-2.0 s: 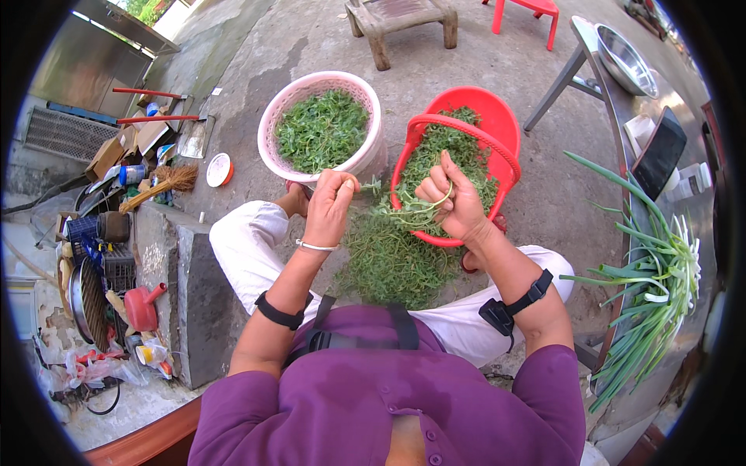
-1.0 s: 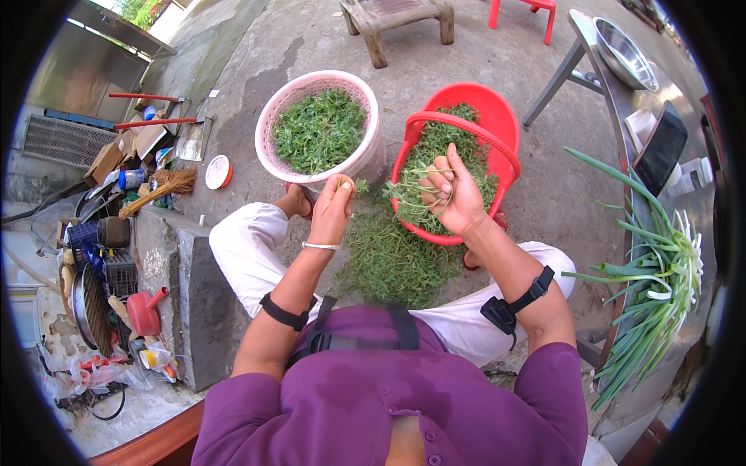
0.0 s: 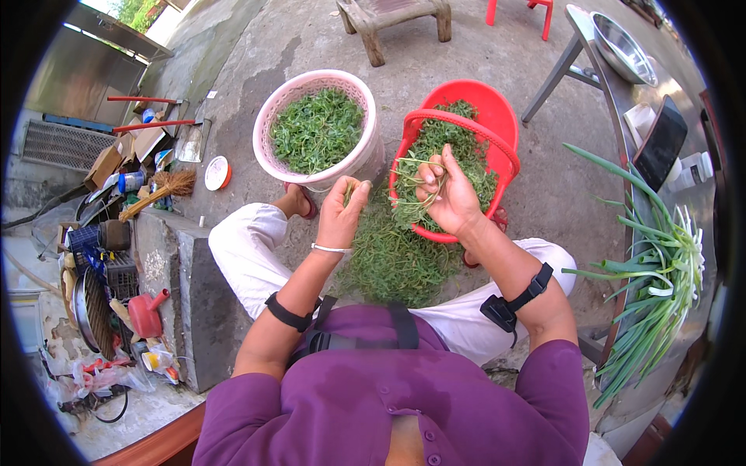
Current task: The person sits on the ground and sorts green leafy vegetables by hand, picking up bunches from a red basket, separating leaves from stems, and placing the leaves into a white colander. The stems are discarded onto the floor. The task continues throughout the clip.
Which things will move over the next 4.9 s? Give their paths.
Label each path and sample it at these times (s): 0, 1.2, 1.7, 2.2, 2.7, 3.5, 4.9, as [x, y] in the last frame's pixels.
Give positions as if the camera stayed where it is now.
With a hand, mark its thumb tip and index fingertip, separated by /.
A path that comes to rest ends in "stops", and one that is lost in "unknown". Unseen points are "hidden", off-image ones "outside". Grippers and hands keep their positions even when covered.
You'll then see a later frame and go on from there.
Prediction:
bunch of leafy green stems: [416, 189] [405, 191] [415, 178] [400, 183] hidden hidden hidden
leafy green sprig: hidden hidden hidden hidden hidden [405, 185] [380, 203]
left hand: [364, 185]/[365, 195] [392, 198]/[393, 204] [396, 201]/[399, 199] [348, 187]/[355, 194] [303, 123]/[286, 109] [396, 202]/[401, 196] [369, 201]/[376, 192]
right hand: [450, 147]/[441, 171] [438, 152]/[428, 178] [452, 151]/[438, 164] [427, 167]/[408, 185] [415, 292]/[407, 275] [421, 232]/[428, 232] [392, 209]/[386, 210]

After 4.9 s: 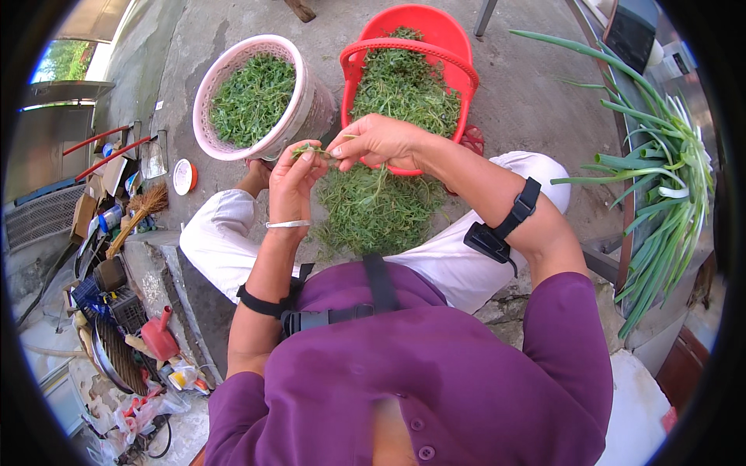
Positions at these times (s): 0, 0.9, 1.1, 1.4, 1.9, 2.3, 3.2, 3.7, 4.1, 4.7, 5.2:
leafy green sprig: [322, 151] [356, 122] [359, 112] [354, 116] [352, 118] [351, 118] [349, 122] [323, 147] [327, 130] [336, 127] [331, 135]
left hand: [309, 153]/[314, 141] [264, 126]/[234, 114] [380, 208]/[383, 206] [429, 268]/[432, 261] [435, 273]/[436, 264] [433, 269]/[437, 262] [421, 237]/[422, 234] [311, 149]/[314, 143] [283, 147]/[287, 150] [327, 144]/[331, 140] [323, 149]/[332, 145]
right hand: [335, 153]/[331, 157] [354, 123]/[333, 126] [359, 117]/[341, 117] [353, 123]/[336, 125] [350, 124]/[336, 127] [349, 124]/[334, 127] [349, 90]/[330, 99] [341, 106]/[330, 117] [343, 100]/[335, 106] [337, 110]/[331, 114] [335, 118]/[326, 117]

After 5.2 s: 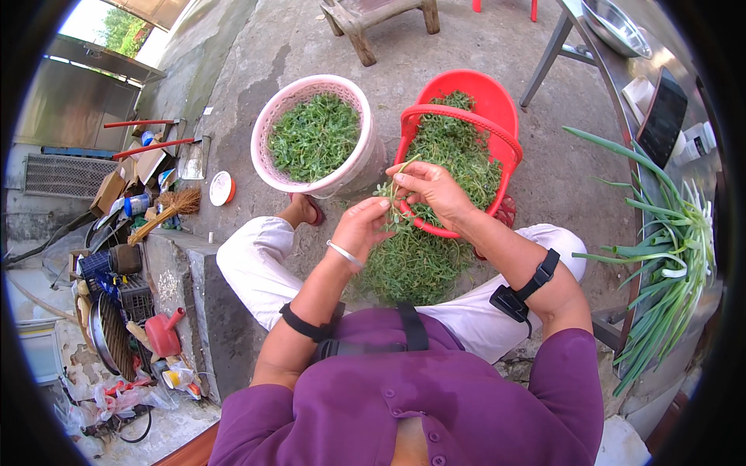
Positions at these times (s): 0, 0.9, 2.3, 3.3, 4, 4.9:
leafy green sprig: [392, 192] [394, 178] [384, 198] [373, 245] hidden hidden
leafy green sprig: hidden hidden hidden hidden [424, 207] [398, 195]
handful of plucked green leaves: hidden [361, 217] [365, 221] [336, 199] hidden hidden
left hand: [382, 203]/[390, 201] [360, 196]/[365, 192] [377, 199]/[382, 199] [327, 180]/[334, 186] [429, 221]/[432, 210] [399, 219]/[391, 197]
right hand: [399, 178]/[390, 175] [405, 173]/[395, 172] [394, 222]/[388, 221] [387, 253]/[369, 241] [431, 288]/[430, 274] [399, 190]/[393, 188]

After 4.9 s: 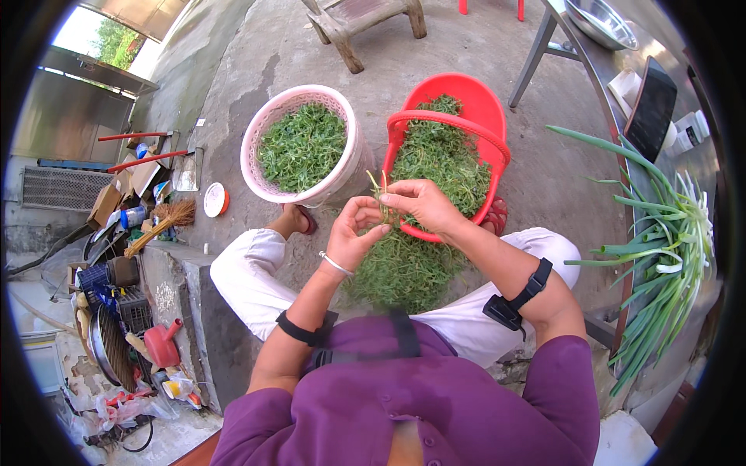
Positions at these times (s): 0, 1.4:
left hand: [386, 226]/[378, 204] [377, 211]/[383, 218]

